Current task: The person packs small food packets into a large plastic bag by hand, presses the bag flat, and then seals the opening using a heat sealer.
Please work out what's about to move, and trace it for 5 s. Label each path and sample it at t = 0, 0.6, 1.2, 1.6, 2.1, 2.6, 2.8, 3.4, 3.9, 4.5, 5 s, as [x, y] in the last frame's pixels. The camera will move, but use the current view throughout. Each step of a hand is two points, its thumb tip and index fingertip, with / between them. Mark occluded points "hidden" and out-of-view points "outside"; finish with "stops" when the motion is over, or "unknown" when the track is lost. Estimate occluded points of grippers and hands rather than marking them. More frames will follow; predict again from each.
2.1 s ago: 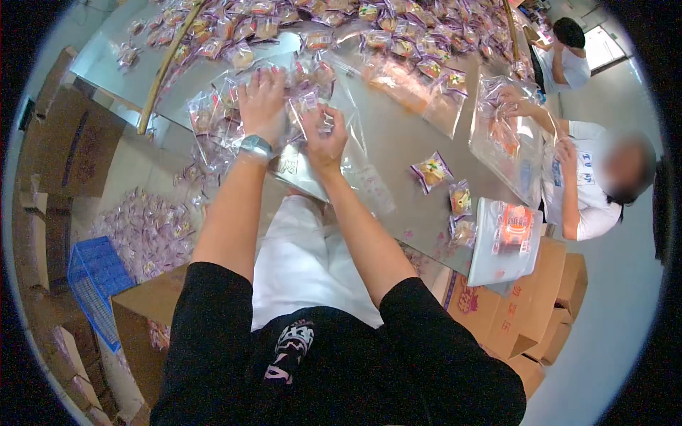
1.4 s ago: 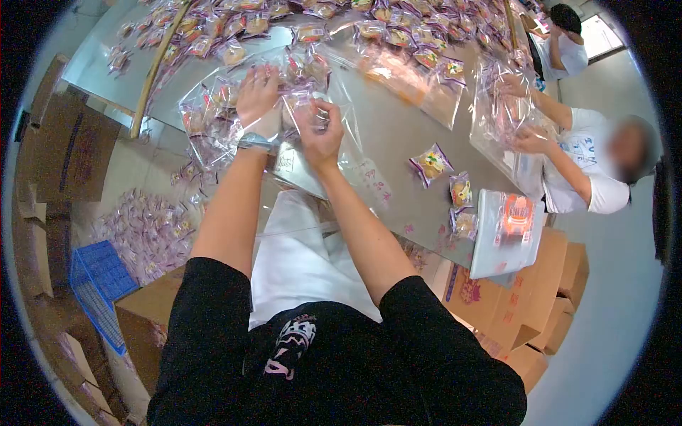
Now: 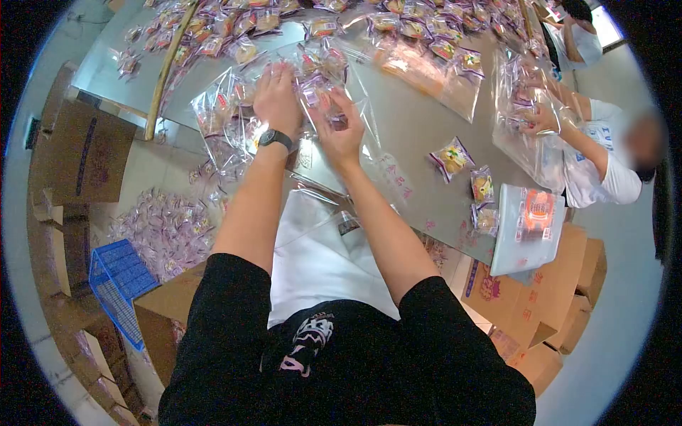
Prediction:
purple-edged snack packet: [318, 94] [317, 94] [317, 95] [317, 96] [316, 95] [315, 96] [314, 96] [313, 85] [301, 77] [302, 63] [288, 63]
left hand: [288, 86]/[289, 66] [287, 87]/[289, 66] [289, 88]/[290, 65] [294, 90]/[289, 67] [299, 89]/[292, 65] [290, 89]/[293, 67] [289, 88]/[291, 67] [299, 90]/[285, 68] [286, 92]/[277, 67] [280, 87]/[273, 69] [269, 90]/[257, 72]
right hand: [306, 114]/[329, 93] [310, 111]/[329, 93] [315, 109]/[330, 94] [314, 109]/[332, 96] [312, 108]/[330, 93] [304, 115]/[327, 93] [302, 119]/[325, 94] [310, 103]/[329, 79] [297, 94]/[307, 72] [296, 74]/[308, 55] [283, 72]/[281, 62]

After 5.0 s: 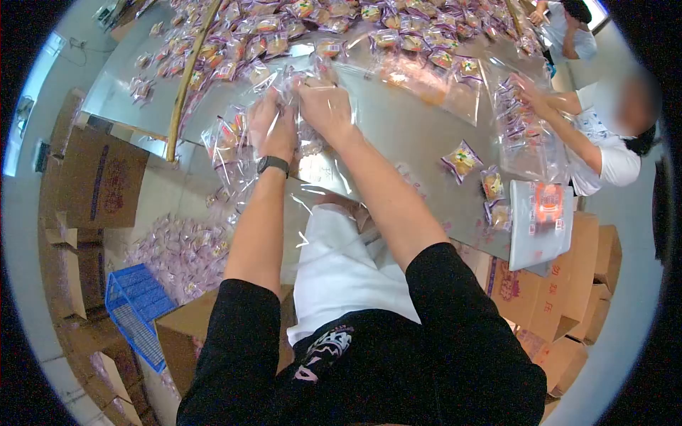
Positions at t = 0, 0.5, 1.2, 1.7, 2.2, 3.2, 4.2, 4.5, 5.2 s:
large clear plastic bag: [298, 138] [295, 141] [293, 135] [292, 136] [290, 135] [293, 161] [302, 149] stops
left hand: [288, 109]/[276, 92] [292, 110]/[280, 92] [290, 109]/[285, 85] [291, 104]/[282, 83] [288, 107]/[282, 78] [286, 132]/[287, 106] [279, 137]/[269, 116] [278, 134]/[263, 112] [282, 132]/[263, 108]
right hand: [300, 92]/[297, 83] [300, 104]/[296, 85] [306, 87]/[304, 82] [310, 87]/[310, 81] [308, 110]/[326, 82] [324, 155]/[341, 143] [326, 157]/[343, 143] [325, 157]/[343, 142] [321, 162]/[340, 148]

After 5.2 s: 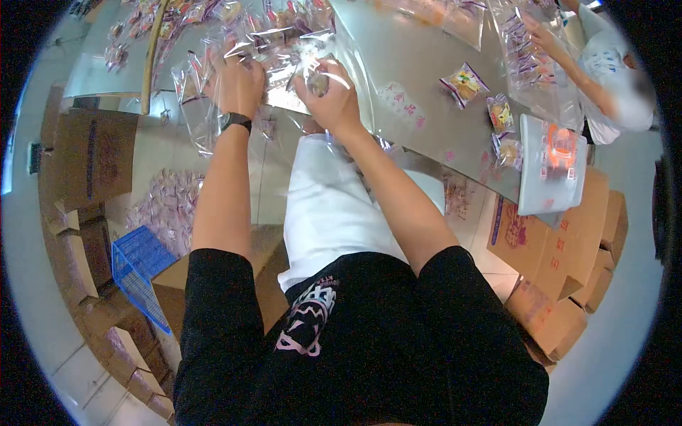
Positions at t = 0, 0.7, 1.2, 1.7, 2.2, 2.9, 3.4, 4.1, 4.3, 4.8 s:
purple-edged snack packet: [315, 79] [312, 80] [313, 81] [312, 81] [311, 81] [326, 49] [260, 42] [249, 38] [250, 35] hidden
left hand: [253, 59]/[230, 38] [263, 59]/[239, 39] [260, 59]/[243, 37] [258, 59]/[242, 36] [260, 50]/[238, 35] [256, 52]/[239, 37] [244, 54]/[233, 39] [242, 51]/[228, 43] stops
right hand: [296, 83]/[318, 67] [297, 83]/[316, 67] [296, 85]/[317, 68] [296, 86]/[316, 69] [295, 86]/[314, 69] [308, 54]/[329, 27] [258, 54]/[273, 35] [240, 45]/[248, 18] [248, 44]/[252, 21] [247, 48]/[246, 22]

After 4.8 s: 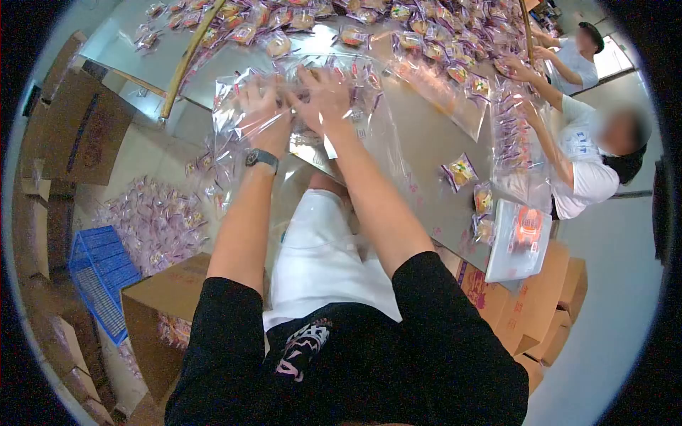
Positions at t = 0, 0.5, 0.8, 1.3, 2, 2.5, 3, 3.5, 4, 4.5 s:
large clear plastic bag: [302, 130] [298, 127] [300, 129] [298, 129] [312, 123] [317, 114] [312, 112] [316, 114] [317, 131] [316, 134]
purple-edged snack packet: [354, 36] [354, 36] [354, 36] [354, 36] [354, 36] [354, 36] [353, 36] [393, 46] [314, 244] [331, 111]
left hand: [286, 96]/[276, 78] [286, 96]/[274, 78] [282, 99]/[279, 75] [288, 99]/[281, 76] [317, 84]/[330, 65] [318, 84]/[321, 59] [319, 96]/[320, 61] [318, 92]/[308, 63] [301, 106]/[290, 73] [306, 103]/[294, 74]
right hand: [293, 95]/[301, 69] [293, 90]/[301, 70] [294, 94]/[299, 70] [298, 102]/[294, 78] [339, 87]/[337, 67] [337, 111]/[339, 85] [359, 26]/[365, 3] [400, 40]/[412, 19] [313, 252]/[321, 211] [317, 110]/[343, 95]

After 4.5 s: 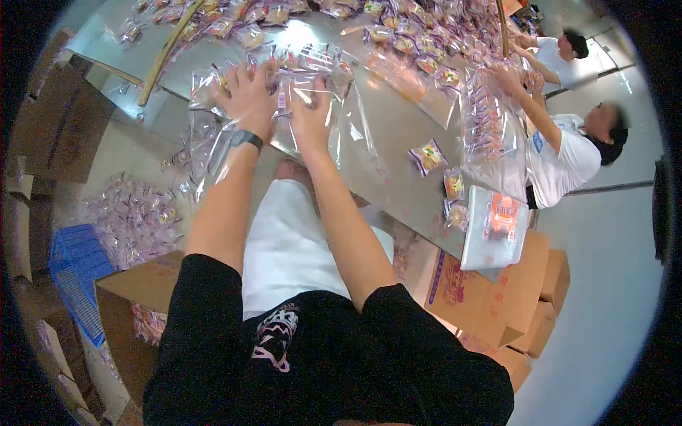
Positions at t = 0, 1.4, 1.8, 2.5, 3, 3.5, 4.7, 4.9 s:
large clear plastic bag: [282, 117] [273, 109] [275, 107] [276, 103] [279, 101] [279, 103] [272, 109] [271, 110]
purple-edged snack packet: [298, 96] [281, 63] hidden hidden hidden hidden hidden hidden
left hand: [274, 88]/[264, 61] [266, 77]/[254, 63] [281, 74]/[276, 48] [281, 75]/[274, 46] [275, 74]/[266, 43] [273, 78]/[272, 46] [276, 80]/[269, 50] [270, 81]/[267, 51]
right hand: [283, 92]/[309, 80] [275, 72]/[275, 53] [289, 67]/[292, 39] [289, 72]/[288, 55] [290, 71]/[298, 56] [296, 77]/[296, 49] [290, 78]/[289, 53] [288, 79]/[292, 54]

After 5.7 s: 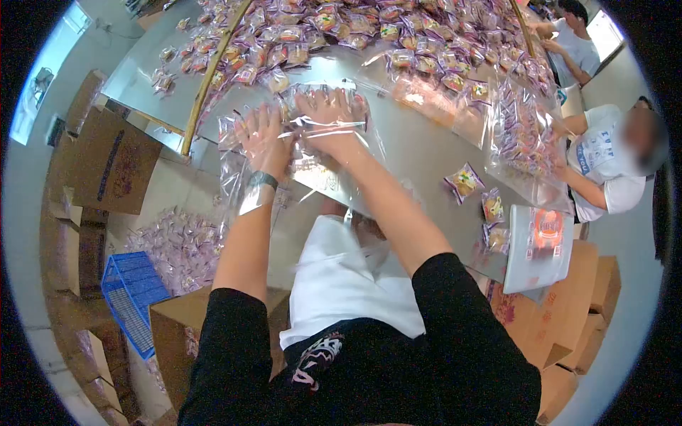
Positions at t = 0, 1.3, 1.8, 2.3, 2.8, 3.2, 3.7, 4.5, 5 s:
large clear plastic bag: [304, 154] [311, 159] [307, 165] [326, 163] [328, 164] [329, 167] [338, 171] [336, 169] [330, 174]
left hand: [291, 134]/[274, 106] [293, 132]/[280, 106] [366, 141]/[357, 114] [382, 132]/[381, 114] [388, 134]/[391, 113] [377, 157]/[377, 129] [348, 224]/[337, 197] [325, 247]/[290, 231] [294, 234]/[294, 229]
right hand: [306, 123]/[303, 94] [320, 204]/[302, 178] [400, 176]/[404, 167] [412, 194]/[412, 190] [407, 211]/[407, 203] [412, 216]/[419, 204] [391, 273]/[389, 248] [332, 157]/[331, 123] [334, 149]/[346, 123]

